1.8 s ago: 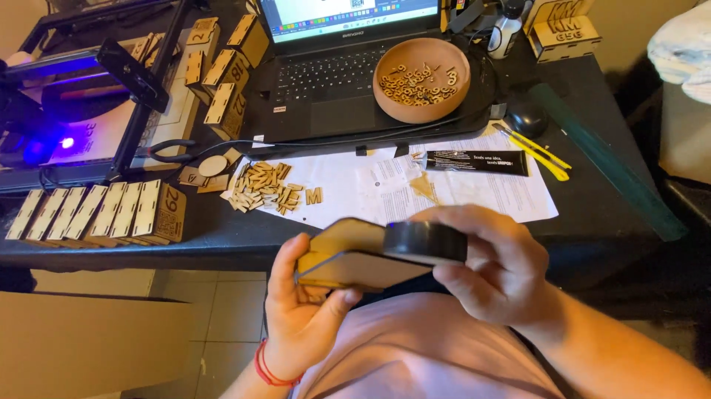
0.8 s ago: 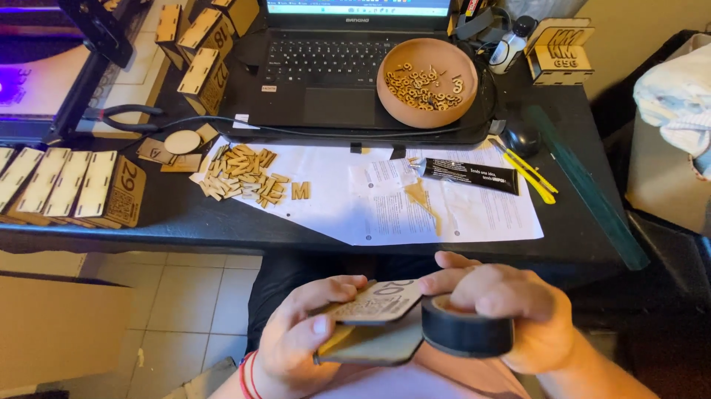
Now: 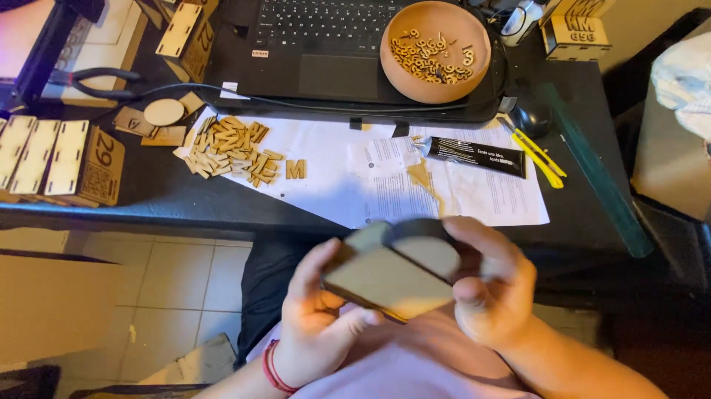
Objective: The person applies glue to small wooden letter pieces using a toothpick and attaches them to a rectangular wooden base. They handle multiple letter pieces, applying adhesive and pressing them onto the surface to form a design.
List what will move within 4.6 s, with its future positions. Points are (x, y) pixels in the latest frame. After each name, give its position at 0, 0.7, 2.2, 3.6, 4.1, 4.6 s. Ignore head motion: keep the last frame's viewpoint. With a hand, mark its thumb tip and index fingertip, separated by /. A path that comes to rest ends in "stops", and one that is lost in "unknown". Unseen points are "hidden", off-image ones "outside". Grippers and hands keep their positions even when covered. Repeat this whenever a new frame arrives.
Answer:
rectangular wooden base: (383, 277) (378, 263) (357, 166) stops
thin wooden glue stick: (439, 204) (439, 204) (439, 204) (429, 190) (456, 155) (423, 151)
wooden letter K: hidden hidden hidden hidden (277, 160) (273, 197)
left hand: (376, 318)/(335, 246) (363, 306)/(326, 238) (284, 181)/(290, 159) (253, 178)/(265, 169) (266, 152)/(274, 150) (283, 210)/(269, 184)
right hand: (468, 288)/(455, 225) (399, 335)/(380, 221) (452, 182)/(453, 171) (436, 205)/(427, 203) (471, 170)/(460, 171) (430, 167)/(426, 163)

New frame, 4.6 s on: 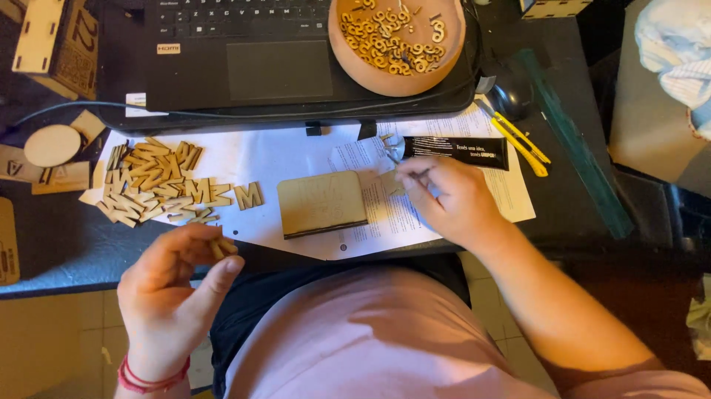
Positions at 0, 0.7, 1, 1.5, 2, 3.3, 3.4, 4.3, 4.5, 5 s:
thin wooden glue stick: (398, 165) (397, 160) (396, 160) (421, 150) (437, 140) (356, 285) (353, 285) (358, 290) (352, 304) (365, 291)
wooden letter K: (223, 248) (226, 263) (226, 263) (268, 279) (281, 266) (295, 262) (295, 269) (310, 292) (308, 291) (315, 294)
left hand: (239, 261)/(215, 232) (239, 272)/(226, 250) (235, 271)/(221, 244) (279, 291)/(275, 257) (288, 279)/(281, 242) (265, 305)/(297, 222) (269, 314)/(293, 234) (286, 340)/(311, 250) (286, 337)/(309, 253) (292, 339)/(321, 256)
right hand: (407, 179)/(401, 174) (406, 170)/(395, 161) (409, 174)/(398, 166) (426, 165)/(440, 164) (447, 162)/(446, 149) (394, 290)/(395, 284) (391, 291)/(384, 285) (396, 303)/(383, 283) (392, 320)/(382, 294) (404, 310)/(387, 288)

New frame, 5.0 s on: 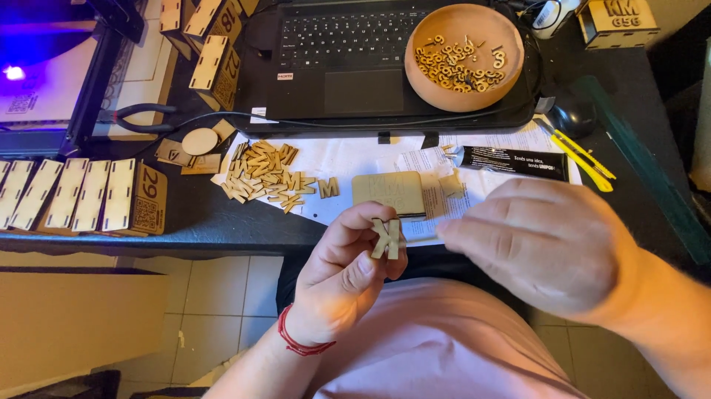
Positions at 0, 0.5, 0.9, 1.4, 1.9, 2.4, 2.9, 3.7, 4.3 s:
thin wooden glue stick: (424, 237) (427, 235) (434, 254) (440, 239) (451, 203) (506, 187) (458, 148) (464, 154) (471, 198)
wooden letter K: (386, 238) (393, 236) (394, 242) (403, 253) (405, 220) (375, 220) (358, 215) (359, 222) (435, 198)
left hand: (367, 263)/(391, 214) (376, 260)/(397, 213) (377, 267)/(399, 218) (391, 278)/(406, 227) (396, 237)/(405, 197) (369, 238)/(372, 202) (353, 233)/(349, 198) (354, 243)/(354, 206) (423, 218)/(432, 179)
right hand: (454, 247)/(442, 229) (464, 241)/(451, 225) (475, 262)/(460, 249) (474, 247)/(468, 235) (479, 204)/(455, 205) (509, 189)/(510, 188) (475, 149)/(468, 155) (479, 158)/(475, 154) (499, 198)/(490, 190)

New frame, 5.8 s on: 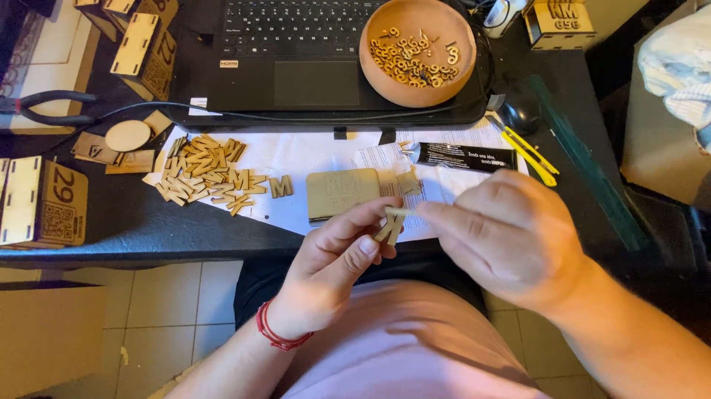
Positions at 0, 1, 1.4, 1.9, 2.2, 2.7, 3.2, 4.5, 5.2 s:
thin wooden glue stick: (404, 211) (400, 241) (399, 155) (400, 156) (400, 149) (415, 143) (449, 141) (403, 209) (414, 215)
wooden letter K: (391, 226) (385, 223) (316, 206) (314, 213) (310, 215) (318, 213) (361, 199) (387, 201) (386, 205)
left hand: (373, 243)/(392, 204) (379, 251)/(380, 207) (311, 231)/(304, 185) (309, 238)/(304, 193) (305, 239)/(299, 195) (315, 236)/(308, 194) (353, 221)/(353, 181) (382, 227)/(379, 180) (379, 229)/(378, 183)
right hand: (433, 219)/(422, 203) (432, 248)/(420, 236) (418, 156)/(405, 159) (421, 153)/(410, 159) (413, 144)/(402, 151) (431, 141)/(422, 139) (470, 143)/(458, 144) (436, 210)/(422, 201) (442, 217)/(430, 211)

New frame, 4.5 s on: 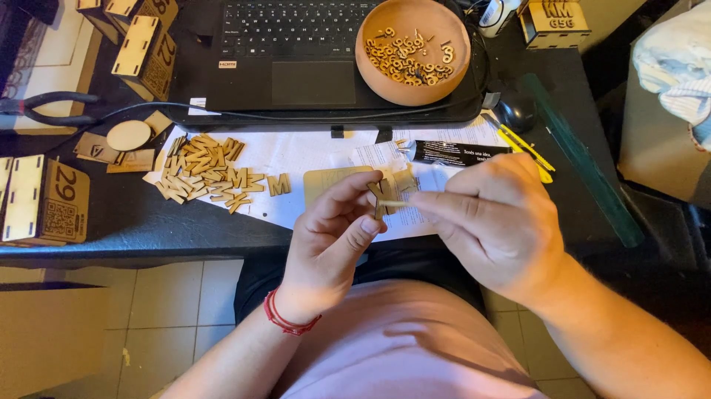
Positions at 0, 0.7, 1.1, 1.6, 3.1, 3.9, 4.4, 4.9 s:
thin wooden glue stick: (397, 204) (407, 210) (407, 202) (401, 202) (421, 202) (413, 210) (411, 211) (432, 200)
wooden letter K: (382, 197) (381, 201) (382, 206) (376, 213) (352, 228) stops
left hand: (377, 223)/(374, 177) (374, 225)/(373, 180) (371, 226)/(380, 184) (363, 233)/(376, 190) (341, 244)/(353, 208) stops
right hand: (429, 205)/(414, 196) (435, 212)/(423, 206) (433, 200)/(426, 190) (425, 203)/(417, 191) (455, 209)/(427, 192) (432, 214)/(432, 215) (430, 216)/(428, 206) (459, 209)/(454, 193)

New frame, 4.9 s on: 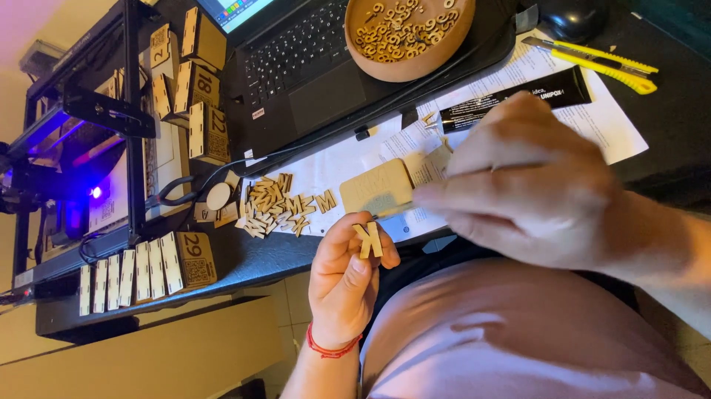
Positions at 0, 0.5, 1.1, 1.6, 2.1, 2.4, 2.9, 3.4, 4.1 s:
thin wooden glue stick: (398, 208) (445, 157) (453, 159) (432, 190) (383, 209) (384, 214) (388, 221) (379, 212) (392, 219)
wooden letter K: (369, 239) (350, 197) (364, 188) (362, 183) (361, 184) (362, 185) stops
left hand: (360, 260)/(366, 217) (348, 211)/(343, 186) (370, 195)/(361, 174) (347, 194)/(346, 174) (345, 190)/(347, 175) (352, 189)/(345, 174) (353, 188)/(346, 174) (351, 186)/(352, 179) (359, 185)/(355, 176)
right hand: (433, 208)/(420, 194) (457, 158)/(455, 150) (462, 162)/(460, 154) (430, 185)/(421, 193) (382, 193)/(401, 203) (382, 200)/(404, 205) (386, 199)/(411, 211) (387, 196)/(395, 199) (388, 204)/(413, 215)

